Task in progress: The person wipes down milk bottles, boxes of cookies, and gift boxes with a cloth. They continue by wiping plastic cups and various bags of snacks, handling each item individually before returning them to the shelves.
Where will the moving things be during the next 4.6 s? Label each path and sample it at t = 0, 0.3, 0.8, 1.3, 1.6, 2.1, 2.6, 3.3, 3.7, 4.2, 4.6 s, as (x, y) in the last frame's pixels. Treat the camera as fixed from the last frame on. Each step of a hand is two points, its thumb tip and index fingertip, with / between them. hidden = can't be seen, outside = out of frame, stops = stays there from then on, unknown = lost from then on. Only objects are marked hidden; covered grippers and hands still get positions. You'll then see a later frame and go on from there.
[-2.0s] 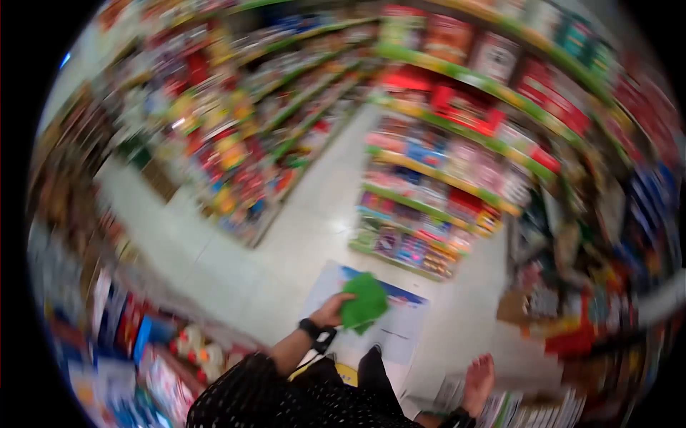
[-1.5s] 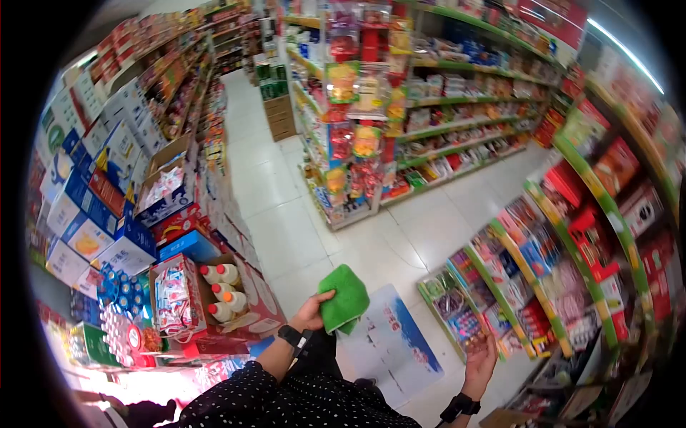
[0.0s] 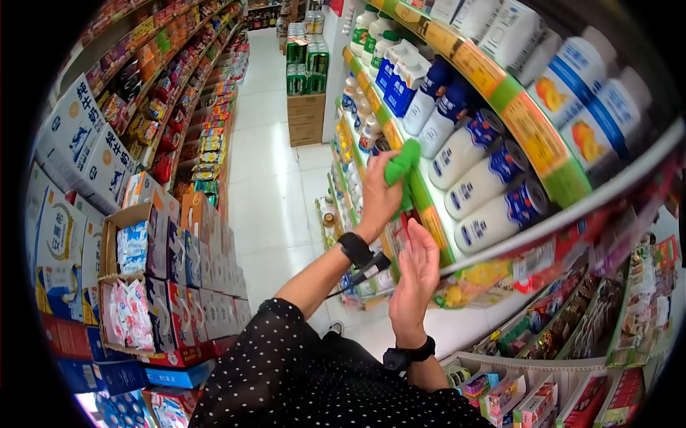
green cleaning cloth: (403, 165) (369, 95) (344, 64) outside (437, 24) outside (342, 61) (356, 227) (355, 259) (407, 352) (494, 396)
left hand: (400, 174)/(399, 155) (368, 99)/(365, 88) (342, 59)/(339, 57) (375, 12)/outside (426, 48)/(442, 36) (359, 11)/outside (347, 40)/(369, 43) (358, 208)/(377, 205) (356, 248)/(372, 241) (397, 350)/(406, 344) (483, 389)/(490, 384)
right hand: (403, 250)/(418, 224) (402, 200)/(410, 185) (417, 191)/(421, 185) (466, 99)/(503, 82) (470, 85)/(510, 80) (473, 101)/(511, 91) (449, 104)/(478, 87) (374, 240)/(384, 233) (373, 275)/(384, 259) (430, 365)/(430, 359) (512, 397)/(509, 394)

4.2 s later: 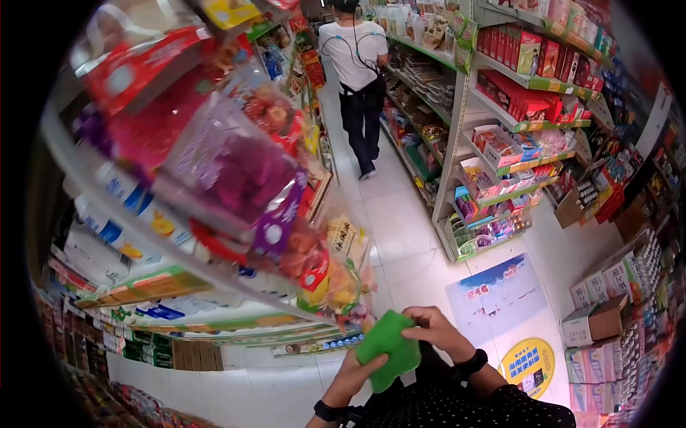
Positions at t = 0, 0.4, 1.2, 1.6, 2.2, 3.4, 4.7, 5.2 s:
green cleaning cloth: (388, 348) (463, 236) (389, 114) (345, 88) (276, 58) (257, 57) (303, 40) (291, 45)
left hand: (385, 357)/(385, 340) (451, 253)/(448, 241) (385, 111)/(388, 113) (342, 87)/(342, 91) (279, 63)/(273, 57) (262, 57)/(254, 57) (298, 37)/(295, 40) (294, 46)/(292, 46)
right hand: (402, 331)/(398, 328) (470, 212)/(467, 214) (396, 103)/(395, 102) (372, 71)/(369, 72) (286, 53)/(282, 51) (268, 58)/(259, 58) (303, 35)/(297, 36) (314, 40)/(311, 41)

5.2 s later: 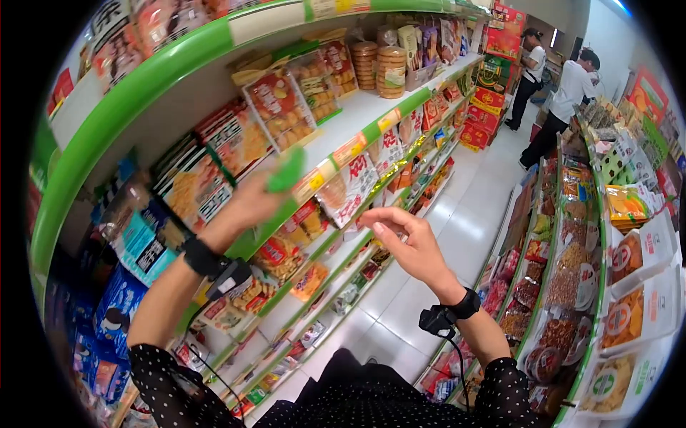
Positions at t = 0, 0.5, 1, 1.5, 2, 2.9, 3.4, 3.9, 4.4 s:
green cleaning cloth: (286, 171) (369, 119) (373, 103) (466, 61) (466, 66) (476, 56) (479, 54) (480, 50) (482, 46)
left hand: (289, 189)/(293, 174) (367, 122)/(361, 120) (371, 103)/(372, 96) (463, 54)/(463, 49) (467, 61)/(466, 58) (476, 55)/(474, 54) (478, 52)/(478, 53) (478, 46)/(477, 45) (480, 42)/(481, 41)
right hand: (376, 228)/(368, 216) (397, 133)/(395, 118) (418, 119)/(410, 106) (495, 91)/(487, 87) (507, 87)/(503, 85) (502, 70)/(499, 70) (504, 62)/(500, 59) (488, 58)/(485, 55) (484, 59)/(481, 56)

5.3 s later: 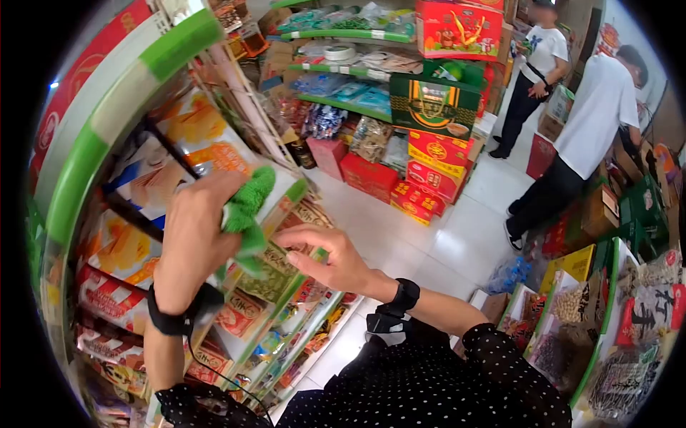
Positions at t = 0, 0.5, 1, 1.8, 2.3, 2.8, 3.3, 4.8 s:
green cleaning cloth: (248, 214) (441, 192) (428, 140) (429, 78) (404, 73) (467, 94) (398, 86) (463, 113)
left hand: (235, 223)/(245, 191) (436, 182)/(433, 177) (422, 130)/(425, 135) (447, 85)/(440, 73) (405, 75)/(401, 66) (476, 106)/(477, 93) (407, 83)/(393, 85) (455, 111)/(457, 112)
right hand: (295, 257)/(281, 240) (454, 182)/(449, 174) (489, 129)/(488, 126) (465, 92)/(465, 78) (464, 93)/(465, 79) (469, 80)/(467, 83) (453, 90)/(447, 78) (455, 92)/(449, 79)

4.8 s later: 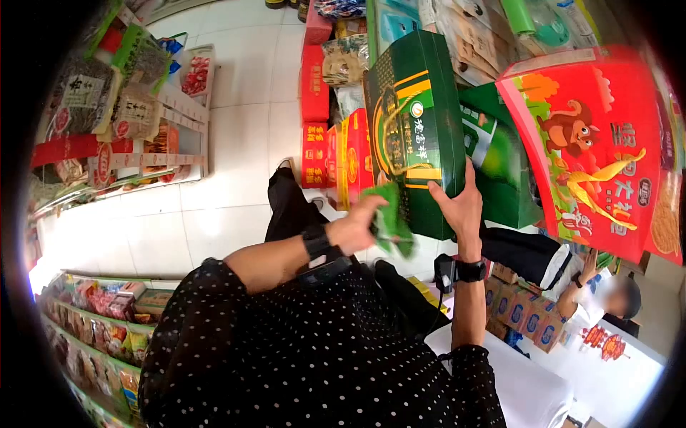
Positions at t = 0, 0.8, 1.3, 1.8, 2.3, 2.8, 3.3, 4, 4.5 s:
green cleaning cloth: (389, 217) (357, 122) (342, 150) (360, 211) (342, 122) (658, 110) (592, 185) (592, 137) (584, 226)
left hand: (385, 199)/(390, 200) (361, 113)/(360, 120) (347, 148)/(343, 146) (356, 192)/(364, 198) (342, 115)/(346, 109) (653, 132)/(659, 91) (560, 193)/(603, 208) (562, 156)/(615, 151) (565, 245)/(593, 238)
right hand: (433, 185)/(467, 156) (425, 209)/(463, 187) (427, 214)/(465, 187) (426, 206)/(464, 182) (471, 220)/(488, 203) (625, 257)/(629, 250) (621, 240)/(620, 230) (607, 224)/(609, 222) (613, 226)/(617, 223)

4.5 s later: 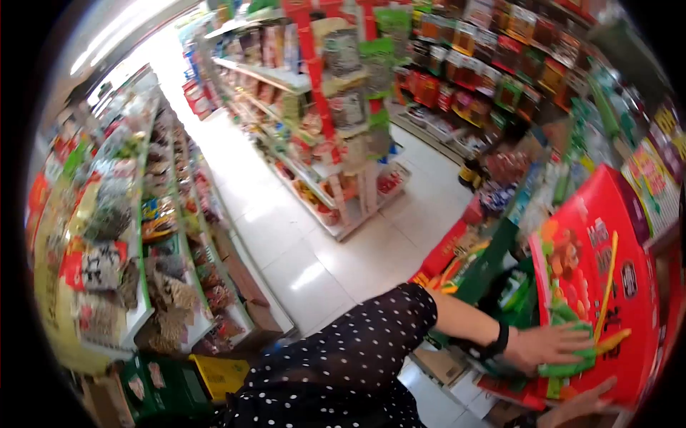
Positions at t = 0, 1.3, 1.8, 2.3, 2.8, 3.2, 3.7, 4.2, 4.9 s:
green cleaning cloth: (568, 347) (602, 378) (562, 306) (575, 320) (573, 385) (647, 320) (648, 366) (560, 387) (520, 353)
left hand: (544, 370)/(578, 362) (580, 399)/(598, 406) (544, 313)/(558, 326) (568, 340)/(598, 318) (574, 368)/(601, 372) (658, 321)/(660, 317) unknown
right hand: (612, 374)/(622, 386) (609, 415)/(624, 381) unknown

